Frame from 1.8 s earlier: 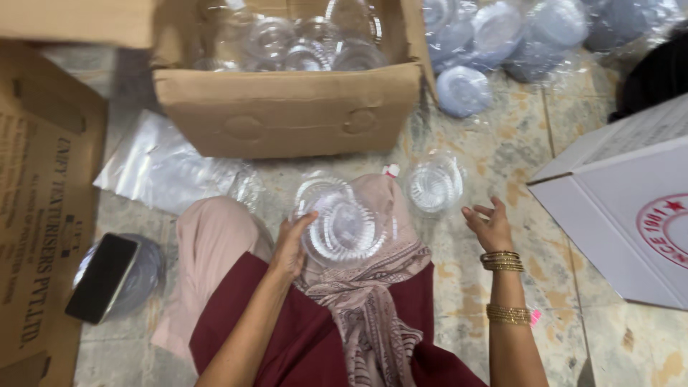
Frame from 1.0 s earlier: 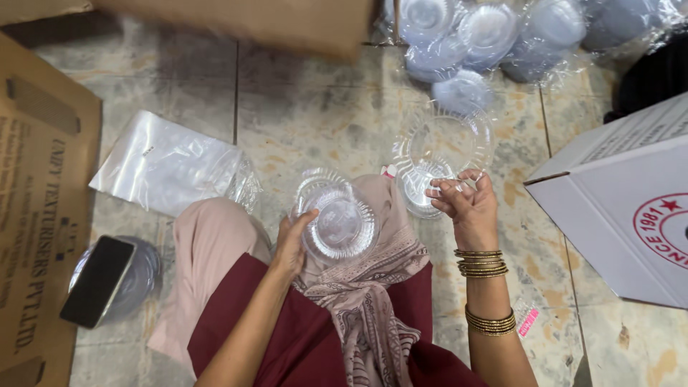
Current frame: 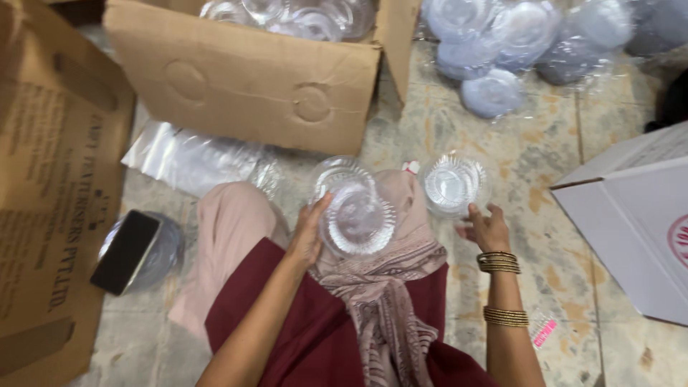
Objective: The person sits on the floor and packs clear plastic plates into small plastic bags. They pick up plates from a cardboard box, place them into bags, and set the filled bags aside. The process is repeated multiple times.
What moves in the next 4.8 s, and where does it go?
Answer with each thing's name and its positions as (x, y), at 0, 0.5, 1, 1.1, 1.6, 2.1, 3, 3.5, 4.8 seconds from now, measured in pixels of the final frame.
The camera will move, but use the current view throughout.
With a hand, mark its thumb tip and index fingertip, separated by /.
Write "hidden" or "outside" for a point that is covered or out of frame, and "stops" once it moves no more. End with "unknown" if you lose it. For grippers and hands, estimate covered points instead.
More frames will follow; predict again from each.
clear plastic plate: hidden (367, 217) (391, 201) (426, 158) (495, 123) (451, 185) (451, 185) (451, 185) hidden
clear plastic plate: hidden hidden hidden hidden hidden hidden (368, 219) (369, 216) (440, 156)
left hand: (328, 197)/(337, 197) (336, 193)/(337, 196) (333, 192)/(324, 195) (329, 190)/(321, 195) (321, 190)/(330, 188) (321, 191)/(335, 189) (335, 191)/(329, 198) (338, 193)/(335, 195) (332, 191)/(333, 189)
right hand: (471, 203)/(481, 201) (403, 211)/(409, 203) (427, 200)/(429, 188) (447, 189)/(455, 181) (491, 176)/(507, 166) (481, 205)/(500, 197) (405, 202)/(410, 194) (400, 207)/(409, 195) (452, 184)/(460, 170)

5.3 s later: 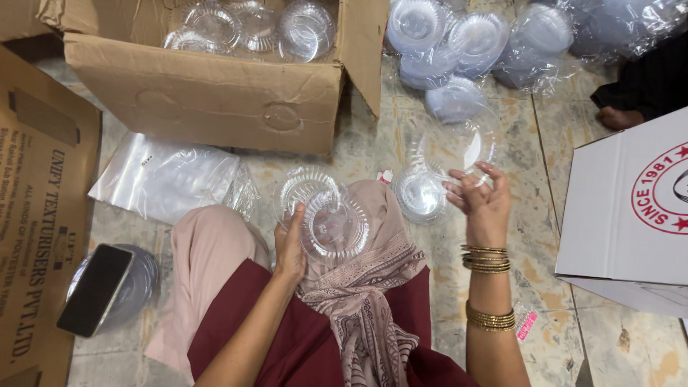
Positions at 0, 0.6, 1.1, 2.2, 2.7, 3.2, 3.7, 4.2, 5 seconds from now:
stack of clear plastic plates: (331, 221) (333, 220) (329, 214) (330, 223) (311, 204) (309, 202) (321, 201) (311, 199) (318, 200)
clear plastic plate: (454, 145) (421, 190) (421, 190) hidden hidden hidden hidden hidden hidden
clear plastic plate: hidden (345, 230) (353, 224) (421, 187) (421, 187) hidden hidden hidden hidden
clear plastic plate: hidden hidden hidden hidden (374, 188) (455, 129) (426, 189) (426, 189) hidden
clear plastic plate: hidden hidden hidden hidden hidden hidden hidden (362, 214) (398, 145)
left hand: (301, 207)/(311, 205) (310, 209)/(314, 202) (309, 207)/(306, 203) (307, 206)/(315, 203) (296, 205)/(311, 203) (291, 205)/(304, 202) (284, 204)/(308, 197) (289, 207)/(309, 198) (292, 204)/(313, 199)
right hand: (465, 183)/(477, 169) (377, 219)/(381, 207) (389, 207)/(393, 204) (441, 207)/(453, 200) (398, 203)/(397, 199) (453, 172)/(458, 166) (434, 212)/(452, 202) (393, 217)/(390, 216) (415, 181)/(421, 171)

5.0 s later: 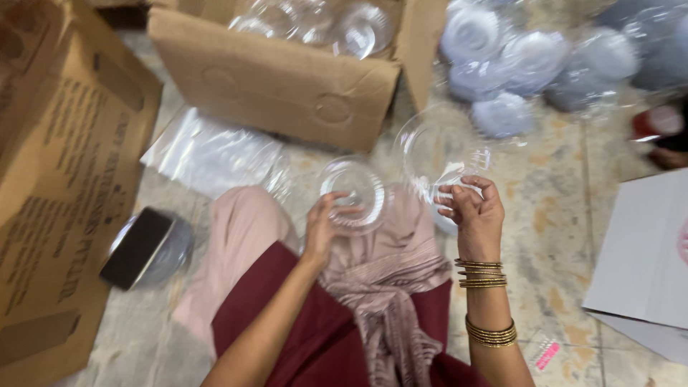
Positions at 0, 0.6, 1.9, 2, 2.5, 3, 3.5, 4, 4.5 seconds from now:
stack of clear plastic plates: (353, 196) (349, 198) (327, 194) (327, 196) (321, 200) (328, 204) (350, 222) (468, 194) (461, 198)
clear plastic plate: (443, 153) (530, 109) (444, 200) (444, 200) hidden hidden hidden hidden hidden
clear plastic plate: hidden hidden hidden (324, 195) (434, 133) (464, 184) (461, 198) hidden hidden
left hand: (328, 196)/(347, 194) (328, 198)/(344, 196) (300, 200)/(314, 189) (299, 199)/(312, 186) (286, 201)/(303, 191) (292, 199)/(315, 191) (312, 202)/(337, 198) (334, 219)/(345, 216) (319, 101)/(319, 41)
right hand: (455, 191)/(461, 181) (521, 171)/(527, 152) (335, 156)/(335, 143) (363, 174)/(366, 160) (453, 170)/(456, 164) (466, 208)/(468, 201) (388, 212)/(379, 207) (466, 220)/(458, 220) (398, 207)/(410, 192)

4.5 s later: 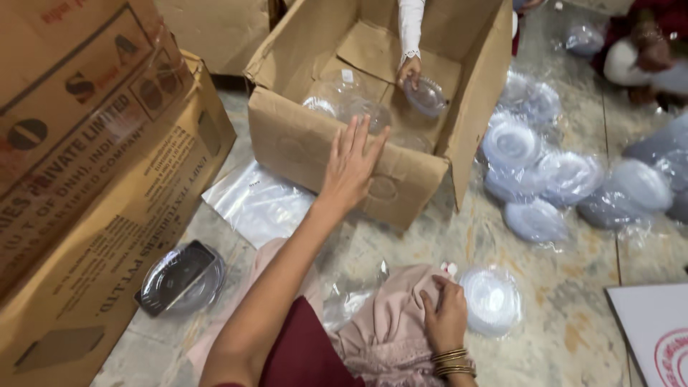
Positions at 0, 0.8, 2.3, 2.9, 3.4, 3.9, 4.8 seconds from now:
open brown cardboard box: (376, 108) (374, 111) (395, 184) stops
thick stack of clear plastic plates: hidden (345, 163) (400, 297) (394, 294) (379, 290) (373, 304) (390, 303)
clear plastic plate: hidden hidden hidden (404, 302) (519, 275) (511, 307) (490, 297)
left hand: (369, 182)/(382, 136) (364, 230)/(365, 225) (366, 280)/(400, 286) (368, 283)/(389, 285) (353, 281)/(375, 285) (341, 285)/(367, 290) (358, 287)/(378, 290)
right hand: (423, 293)/(437, 279) (360, 141)/(377, 137) (424, 304)/(440, 272) (442, 307)/(452, 302) (541, 313)/(550, 303) (552, 351)/(570, 339) (445, 316)/(446, 309)

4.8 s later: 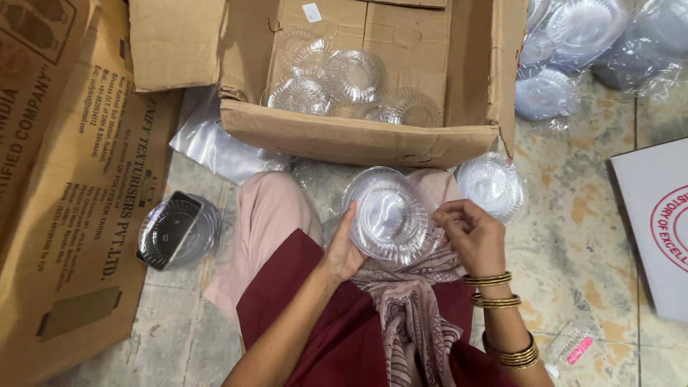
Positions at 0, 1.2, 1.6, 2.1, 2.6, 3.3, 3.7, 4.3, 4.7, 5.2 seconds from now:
thick stack of clear plastic plates: (387, 214) (382, 206) (387, 209) (378, 204) (373, 202) (381, 204) (386, 203) (379, 202) (375, 203) (384, 199)
clear plastic plate: (396, 220) (489, 189) (489, 189) hidden hidden hidden hidden hidden hidden hidden
clear plastic plate: hidden hidden (392, 213) (449, 166) (499, 147) (488, 187) (488, 187) hidden hidden hidden
clear plastic plate: hidden hidden hidden hidden hidden hidden (389, 208) (454, 159) (484, 194) (487, 187)
left hand: (351, 204)/(374, 203) (345, 198)/(372, 195) (354, 201)/(376, 198) (347, 199)/(370, 194) (338, 194)/(366, 190) (346, 196)/(371, 192) (352, 198)/(375, 194) (342, 193)/(370, 188) (339, 192)/(368, 190) (355, 201)/(375, 195)
right hand: (443, 216)/(444, 209) (530, 220)/(544, 207) (432, 206)/(435, 195) (478, 194)/(480, 191) (531, 189)/(535, 183) (494, 214)/(504, 199) (431, 206)/(437, 196) (494, 188)/(498, 184) (528, 205)/(532, 197) (496, 204)/(503, 193)

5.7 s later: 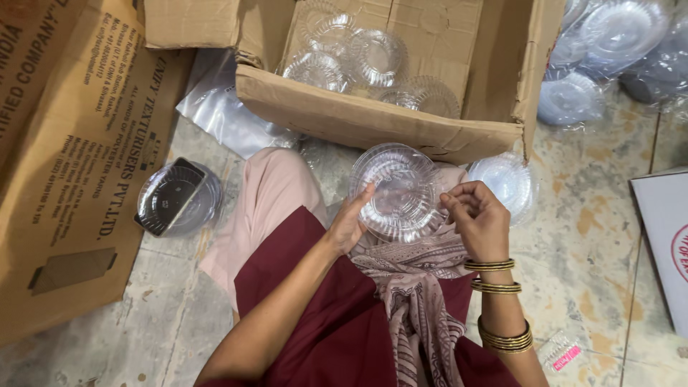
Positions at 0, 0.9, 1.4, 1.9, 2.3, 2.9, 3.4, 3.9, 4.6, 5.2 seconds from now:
clear plastic plate: (402, 199) (522, 158) (502, 187) (502, 187) hidden hidden hidden hidden hidden hidden
clear plastic plate: hidden hidden hidden (419, 186) (535, 127) (527, 194) (503, 185) (503, 185) hidden hidden
clear plastic plate: hidden hidden hidden hidden hidden hidden (410, 194) (433, 179) (510, 145) (500, 189)
left hand: (366, 189)/(377, 184) (339, 174)/(379, 170) (361, 184)/(384, 179) (361, 184)/(380, 175) (361, 181)/(384, 168) (359, 183)/(381, 172) (373, 188)/(387, 174) (370, 186)/(383, 166) (360, 179)/(377, 161) (363, 185)/(382, 170)
right hand: (450, 196)/(456, 193) (557, 198)/(567, 196) (508, 217)/(526, 214) (472, 195)/(472, 192) (546, 182)/(564, 172) (574, 229)/(571, 224) (455, 200)/(464, 185) (476, 190)/(480, 189) (548, 184)/(557, 183) (516, 207)/(531, 200)

